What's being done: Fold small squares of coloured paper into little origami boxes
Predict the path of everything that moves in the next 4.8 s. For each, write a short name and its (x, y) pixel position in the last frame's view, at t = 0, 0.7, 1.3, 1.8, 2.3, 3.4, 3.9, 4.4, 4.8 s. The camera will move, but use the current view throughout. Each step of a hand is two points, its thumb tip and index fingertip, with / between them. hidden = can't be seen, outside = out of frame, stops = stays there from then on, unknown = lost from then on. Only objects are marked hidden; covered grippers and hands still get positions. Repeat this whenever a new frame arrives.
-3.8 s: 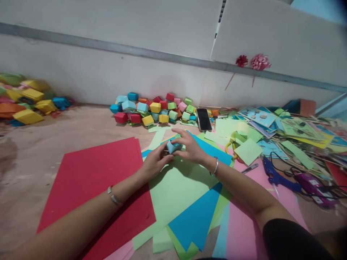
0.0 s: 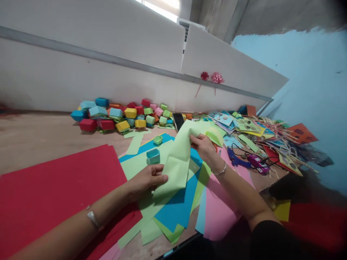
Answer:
light green paper piece: (178, 159) (167, 164) (179, 172) (176, 164) (174, 158) (173, 162) (171, 161) (167, 168) (169, 159)
right hand: (189, 135)/(188, 137) (175, 162)/(169, 162) (177, 156)/(174, 151) (185, 157)/(182, 150) (185, 148)/(193, 151) (186, 146)/(189, 151) (184, 149)/(183, 151) (180, 156)/(178, 156) (176, 157)/(174, 158)

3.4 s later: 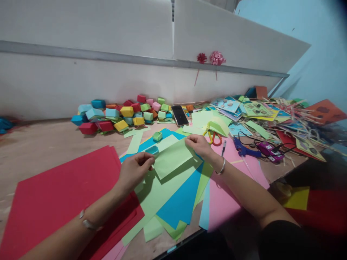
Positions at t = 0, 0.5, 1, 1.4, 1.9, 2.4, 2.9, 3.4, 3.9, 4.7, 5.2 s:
light green paper piece: (172, 159) (171, 158) (169, 164) (170, 155) (176, 160) (172, 155) (177, 157) (176, 155) (177, 157) (178, 151) (177, 149)
craft knife: (223, 148) (223, 148) (223, 148) (223, 148) (223, 148) (223, 148) (222, 156) (233, 143) (201, 170) (200, 165) (200, 165)
left hand: (157, 158)/(154, 160) (159, 161)/(156, 163) (155, 170)/(156, 168) (169, 178)/(171, 172) (173, 184)/(175, 166) (173, 183)/(176, 165) (172, 182)/(175, 166) (174, 184)/(179, 168) (174, 182)/(178, 165) (185, 172)/(187, 160) (186, 166)/(188, 157)
right hand: (185, 141)/(189, 145) (184, 143)/(184, 146) (182, 151)/(180, 150) (177, 153)/(176, 153) (198, 162)/(193, 157) (175, 180)/(171, 160) (221, 151)/(220, 153) (239, 151)/(230, 148) (213, 174)/(203, 170) (202, 168)/(200, 167) (204, 168)/(202, 168)

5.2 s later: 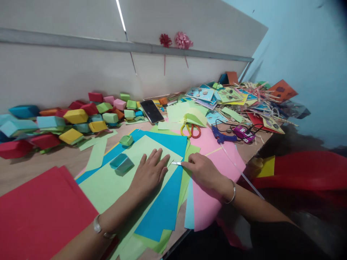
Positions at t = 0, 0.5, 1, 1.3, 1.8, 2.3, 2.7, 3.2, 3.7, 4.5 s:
light green paper piece: (153, 150) (154, 151) (153, 150) (154, 149) (154, 148) (155, 149) (160, 156) (158, 165) (155, 163) (149, 156)
craft knife: (179, 164) (180, 160) (181, 158) (178, 155) (173, 152) (171, 130) (179, 135) stops
left hand: (166, 166)/(169, 156) (166, 166)/(171, 155) (166, 166)/(171, 155) (165, 165)/(170, 155) (165, 165)/(170, 155) (165, 166)/(170, 156) (159, 160)/(162, 151) (156, 186)/(149, 183) (148, 176)/(149, 182) (139, 173)/(142, 176)
right hand: (185, 165)/(183, 164) (184, 161)/(182, 160) (187, 159)/(183, 158) (184, 156)/(179, 156) (177, 152)/(173, 153) (176, 136)/(173, 136) (167, 152)/(161, 151) (172, 163)/(174, 167) (171, 159)/(172, 164) (172, 155)/(172, 159)

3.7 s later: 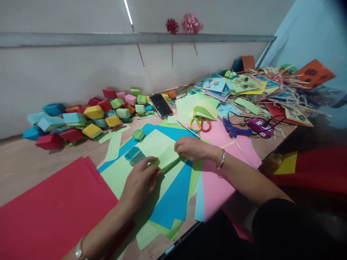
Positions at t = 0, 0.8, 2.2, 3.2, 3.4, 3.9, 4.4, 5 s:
light green paper piece: (165, 157) (159, 149) (163, 156) stops
left hand: (159, 169)/(160, 174) (151, 165)/(153, 168) (157, 169)/(156, 167) (153, 169)/(150, 180) (153, 169)/(150, 180) (154, 170)/(149, 179) (149, 175)/(151, 178) (149, 173)/(150, 180)
right hand: (181, 153)/(181, 158) (182, 148)/(182, 153) (178, 155)/(179, 157) (172, 158)/(176, 159) (172, 157)/(176, 158) (172, 157)/(177, 156) (174, 154)/(174, 154) (181, 161)/(184, 164)

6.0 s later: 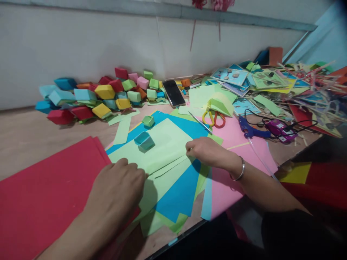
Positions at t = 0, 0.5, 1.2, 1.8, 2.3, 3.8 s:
light green paper piece: (167, 155) (170, 148) (170, 148) (170, 151) (171, 150) (170, 121)
light green paper piece: (168, 168) (168, 168) (168, 168) (168, 168) (168, 168) (170, 144)
left hand: (139, 177)/(138, 186) (156, 165)/(159, 169) (161, 158)/(155, 164) (161, 158)/(160, 159) (160, 155)/(162, 157) (155, 148)/(155, 152)

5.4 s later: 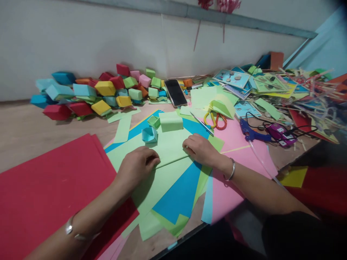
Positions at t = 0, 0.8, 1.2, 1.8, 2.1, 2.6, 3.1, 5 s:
left hand: (158, 159)/(158, 162) (159, 162)/(170, 164) unknown
right hand: (186, 145)/(186, 152) (188, 146)/(187, 151) (187, 146)/(186, 150) (187, 146)/(186, 151) (186, 147)/(185, 151) (185, 153)/(180, 161) (196, 152)/(193, 158) (195, 152)/(188, 160)

